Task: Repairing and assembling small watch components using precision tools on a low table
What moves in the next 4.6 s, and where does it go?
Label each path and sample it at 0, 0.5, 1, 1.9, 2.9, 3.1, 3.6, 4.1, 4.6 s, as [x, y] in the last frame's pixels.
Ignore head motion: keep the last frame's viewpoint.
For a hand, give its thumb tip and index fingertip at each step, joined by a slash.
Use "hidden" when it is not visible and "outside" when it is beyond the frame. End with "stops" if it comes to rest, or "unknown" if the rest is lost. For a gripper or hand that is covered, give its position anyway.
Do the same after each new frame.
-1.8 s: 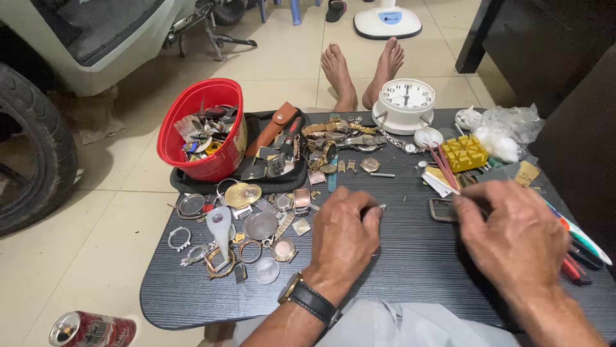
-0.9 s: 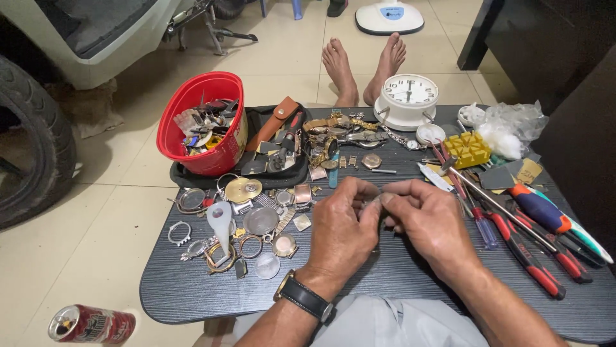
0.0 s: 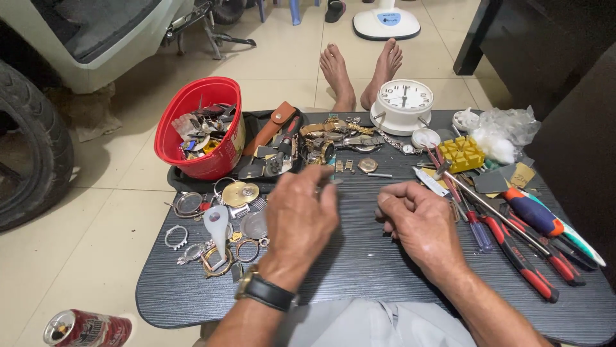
left hand: [328, 191]/[329, 175] [271, 194]/[264, 174] [301, 213]/[306, 204] [303, 201]/[301, 197] [322, 140]/[317, 134] [308, 117]/[305, 115] [313, 124]/[311, 124] [328, 119]/[325, 120] [331, 119]/[329, 123]

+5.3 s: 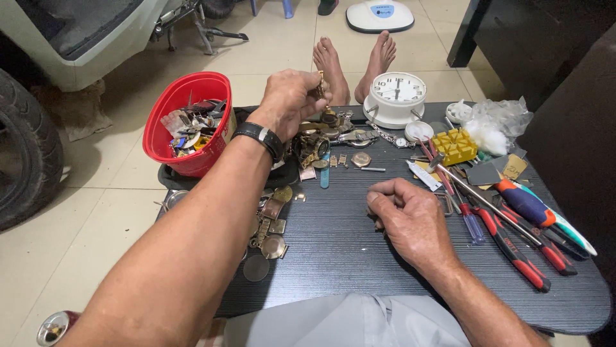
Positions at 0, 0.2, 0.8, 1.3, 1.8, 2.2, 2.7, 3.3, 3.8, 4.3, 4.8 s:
chunky gold watch with dark dial: [320, 89] [329, 100] [374, 154] [374, 155] [371, 167] [371, 168] [370, 168] [367, 167] [369, 143] [349, 121] [352, 137]
gold watch with open link bracelet: [319, 148] [319, 148] [319, 148] [319, 148] [319, 148] [319, 148] [319, 148] [320, 147] [322, 114] [327, 124] [338, 140]
left hand: [319, 78]/[316, 79] [319, 84]/[321, 84] [364, 139]/[360, 131] [361, 140]/[354, 131] [312, 119]/[324, 116] [302, 129]/[306, 127] [295, 124]/[303, 127] [324, 154]/[310, 152] [322, 109]/[320, 129] [317, 112]/[319, 127] [326, 132]/[327, 143]
right hand: [372, 198]/[370, 193] [366, 180]/[393, 156] [376, 176]/[370, 170] [377, 178]/[372, 166] [374, 178]/[370, 166] [373, 177]/[370, 165] [373, 177]/[369, 167] [370, 178]/[366, 167] [373, 145]/[366, 139] [347, 135]/[344, 128] [358, 159]/[352, 148]

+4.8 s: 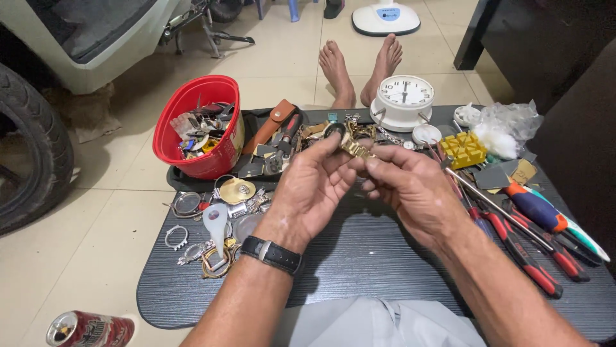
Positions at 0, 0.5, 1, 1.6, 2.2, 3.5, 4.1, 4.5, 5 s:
gold watch with open link bracelet: [346, 142] [357, 164] [341, 186] [367, 189] [371, 191] [331, 173] [332, 175] [327, 177] [326, 165]
small rose-gold watch case: [370, 164] [370, 164] [370, 164] [370, 164] [370, 164] [373, 166] [387, 164] [396, 163] [410, 161]
left hand: [335, 134]/[336, 144] [339, 154]/[340, 163] [336, 172]/[355, 178] [384, 191]/[376, 182] [368, 200]/[369, 196] [336, 179]/[343, 188] [337, 178]/[344, 188] [325, 172]/[334, 180] [334, 176]/[338, 176]
right hand: [368, 160]/[361, 150] [390, 178]/[383, 166] [383, 200]/[373, 172] [385, 188]/[382, 178] [404, 171]/[395, 181] [385, 174]/[377, 169] [369, 187]/[373, 166] [365, 190]/[369, 170] [358, 214]/[363, 176]

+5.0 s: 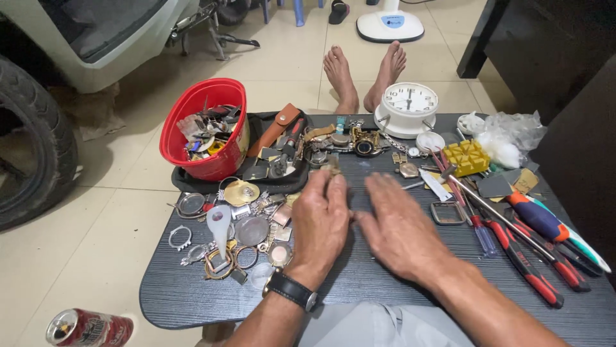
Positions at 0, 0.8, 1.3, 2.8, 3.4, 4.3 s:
small metal hammer: [500, 213] [500, 213] hidden [407, 188] stops
yellow slotted holder block: [466, 158] [467, 154] [443, 142] [377, 194] stops
gold watch with open link bracelet: [333, 168] [349, 175] [347, 172] [363, 191] stops
left hand: [341, 179]/[344, 179] [351, 188]/[349, 188] [346, 188]/[345, 179] [365, 193]/[363, 188] [359, 192]/[362, 187] [351, 195]/[354, 189]
right hand: [363, 217]/[369, 180] [457, 159]/[491, 145] [437, 158]/[471, 130] [385, 193]/[389, 191] [379, 198]/[386, 191] [391, 187]/[394, 184]

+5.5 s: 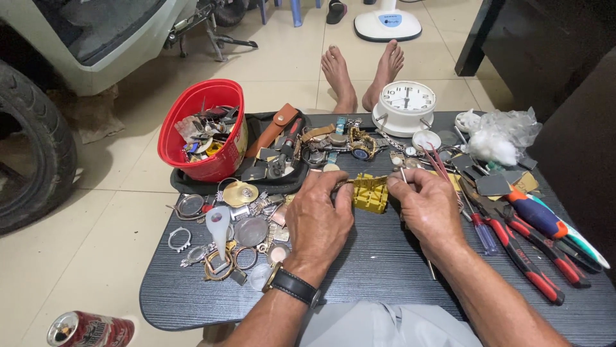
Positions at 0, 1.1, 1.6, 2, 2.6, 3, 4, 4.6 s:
small metal hammer: [406, 183] [413, 217] [414, 217] [417, 219] [419, 221] [463, 176] [449, 163] [431, 166]
left hand: [347, 189]/[347, 178] [352, 198]/[355, 190] [352, 202]/[353, 192] [348, 202]/[348, 187] [349, 206]/[346, 178] [350, 193]/[348, 179] stops
right hand: [393, 183]/[393, 180] [392, 180]/[392, 178] [387, 181]/[390, 181] [390, 182]/[393, 185] [404, 181]/[399, 184] [445, 176]/[446, 180] [424, 175]/[437, 190] [421, 179]/[431, 186]

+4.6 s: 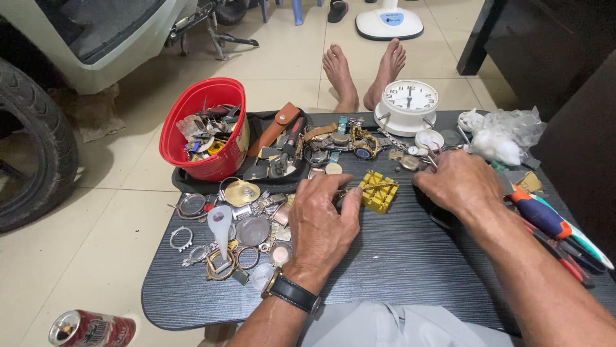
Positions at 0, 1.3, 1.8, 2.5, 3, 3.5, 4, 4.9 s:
small metal hammer: [435, 166] [381, 187] [427, 212] [426, 222] [425, 222] [424, 222] [397, 172] [375, 173]
short steel pin punch: hidden hidden hidden [340, 170] [341, 170] [341, 170] [355, 170] [358, 174]
left hand: [356, 192]/[350, 183] [355, 181]/[355, 179] [332, 168]/[332, 171] [345, 178]/[343, 171] [348, 181]/[344, 173] [348, 181]/[344, 174] [353, 183]/[354, 179] [356, 186]/[358, 179]
right hand: [425, 179]/[435, 186] [364, 196]/[366, 198] [425, 178]/[417, 166] [419, 188]/[414, 177] [415, 189]/[411, 177] [413, 190]/[411, 179] [400, 178]/[392, 169] [388, 182]/[380, 180]

